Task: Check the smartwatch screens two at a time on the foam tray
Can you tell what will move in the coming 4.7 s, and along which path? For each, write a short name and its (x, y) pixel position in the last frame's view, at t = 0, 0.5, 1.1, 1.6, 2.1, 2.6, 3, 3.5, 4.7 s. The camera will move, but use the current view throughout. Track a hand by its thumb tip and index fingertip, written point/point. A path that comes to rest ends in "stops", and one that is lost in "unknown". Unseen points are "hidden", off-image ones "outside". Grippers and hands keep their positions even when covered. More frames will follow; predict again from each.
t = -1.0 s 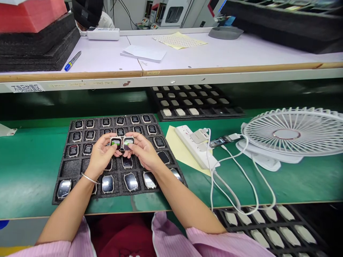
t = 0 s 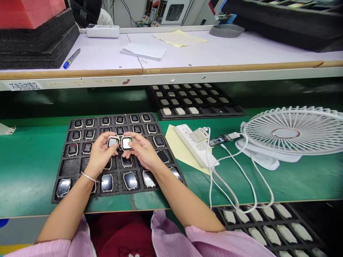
square silver smartwatch: (126, 143) (126, 141) (127, 140) (128, 143) (128, 140) (130, 142) (130, 141) (132, 141) (133, 140)
right hand: (126, 142)/(124, 135) (125, 145)/(124, 132) (124, 147)/(125, 132) (126, 142)/(126, 136) (124, 147)/(126, 134) (126, 141)/(128, 137) (124, 147)/(127, 135) (127, 140)/(129, 137) (132, 139)/(131, 134)

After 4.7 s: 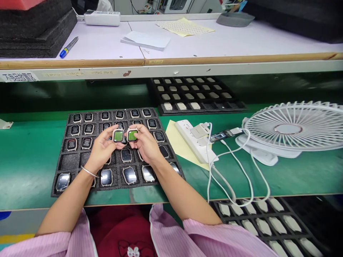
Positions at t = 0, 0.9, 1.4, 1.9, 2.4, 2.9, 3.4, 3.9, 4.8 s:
square silver smartwatch: (118, 136) (119, 137) (114, 139) (95, 139) (72, 161) stops
square silver smartwatch: (132, 135) (133, 136) (130, 137) (122, 138) (89, 159) (86, 159) stops
square silver smartwatch: (108, 158) (108, 158) (108, 158) (108, 158) (108, 158) (108, 158) (110, 143) (108, 135) (109, 136)
square silver smartwatch: (126, 155) (126, 155) (126, 155) (126, 155) (126, 155) (126, 155) (130, 134) (121, 138) (122, 137)
left hand: (118, 144)/(118, 126) (118, 143)/(119, 128) (118, 136)/(114, 133) (100, 147)/(94, 128) (70, 165)/(69, 151) (109, 158)/(103, 154) (116, 145)/(111, 143) (116, 137)/(113, 129) (116, 139)/(113, 128)
right hand: (132, 133)/(131, 128) (129, 133)/(131, 130) (130, 132)/(128, 130) (116, 150)/(118, 129) (85, 168)/(84, 151) (120, 155)/(130, 152) (124, 137)/(123, 133) (120, 142)/(119, 130) (124, 139)/(120, 129)

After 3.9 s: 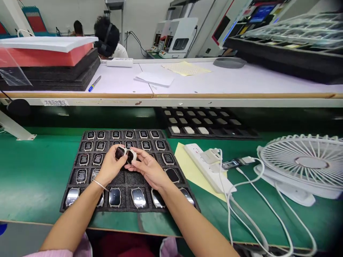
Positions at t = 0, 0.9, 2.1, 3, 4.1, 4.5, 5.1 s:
right hand: (131, 160)/(130, 149) (135, 159)/(131, 148) (136, 159)/(131, 149) (137, 158)/(133, 148) (137, 159)/(132, 149) (137, 159)/(132, 149) (138, 154)/(135, 147)

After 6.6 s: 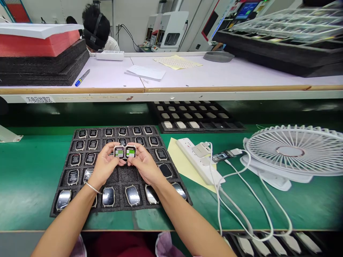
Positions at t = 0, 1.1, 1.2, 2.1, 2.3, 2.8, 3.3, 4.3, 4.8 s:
square silver smartwatch: (119, 152) (119, 154) (119, 154) (137, 184) hidden (102, 162) (119, 148) (120, 150) (120, 150)
square silver smartwatch: (130, 152) (131, 153) (131, 154) (127, 150) (128, 151) (132, 149) (136, 148) (135, 150) (134, 151)
left hand: (122, 158)/(119, 145) (120, 153)/(119, 147) (121, 154)/(119, 147) (143, 203)/(140, 166) unknown

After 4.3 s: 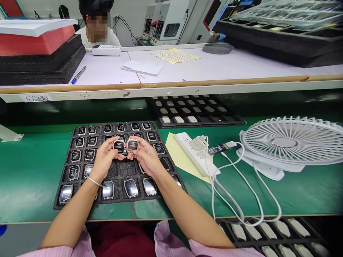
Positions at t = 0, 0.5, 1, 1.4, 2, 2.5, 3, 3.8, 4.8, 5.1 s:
square silver smartwatch: (118, 146) (119, 146) (119, 147) (119, 147) (119, 146) (118, 146) (121, 147) (119, 148) (106, 90) outside
square silver smartwatch: (132, 145) (131, 146) (131, 146) (131, 146) (131, 145) (130, 145) (133, 147) (132, 146) (136, 91) hidden
left hand: (120, 150)/(118, 138) (120, 151)/(119, 139) (120, 152)/(119, 139) (120, 152)/(119, 139) (121, 152)/(118, 138) (124, 151)/(118, 138) (122, 150)/(120, 139) (120, 150)/(119, 139) (103, 105)/(104, 67) unknown
right hand: (132, 151)/(130, 138) (131, 152)/(129, 140) (131, 152)/(129, 139) (131, 152)/(129, 139) (131, 153)/(129, 138) (130, 152)/(129, 138) (129, 148)/(130, 140) (129, 152)/(129, 140) (146, 74)/(133, 72) unknown

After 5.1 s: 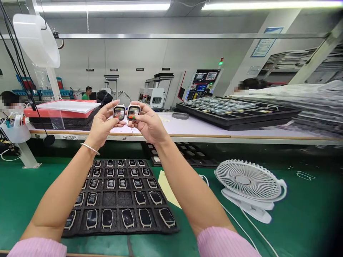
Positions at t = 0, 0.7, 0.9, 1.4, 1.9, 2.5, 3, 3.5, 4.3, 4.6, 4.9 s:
square silver smartwatch: (119, 113) (123, 104) (122, 106) (123, 157) (123, 169) (123, 173) stops
square silver smartwatch: (133, 112) (138, 103) (138, 107) (133, 158) (132, 170) (132, 174) (131, 177) stops
left hand: (120, 120)/(119, 102) (130, 112)/(123, 92) (130, 114)/(123, 95) (127, 162)/(124, 149) (127, 172)/(124, 163) (125, 174)/(123, 167) (123, 178)/(122, 168) (123, 179)/(122, 169) (125, 178)/(122, 168) stops
right hand: (134, 116)/(131, 104) (138, 112)/(133, 94) (137, 113)/(134, 98) (133, 163)/(131, 150) (132, 173)/(130, 164) (131, 177)/(130, 169) (132, 180)/(130, 171) (132, 181)/(131, 170) (130, 180)/(130, 169) (131, 182)/(130, 170) (130, 178)/(130, 172)

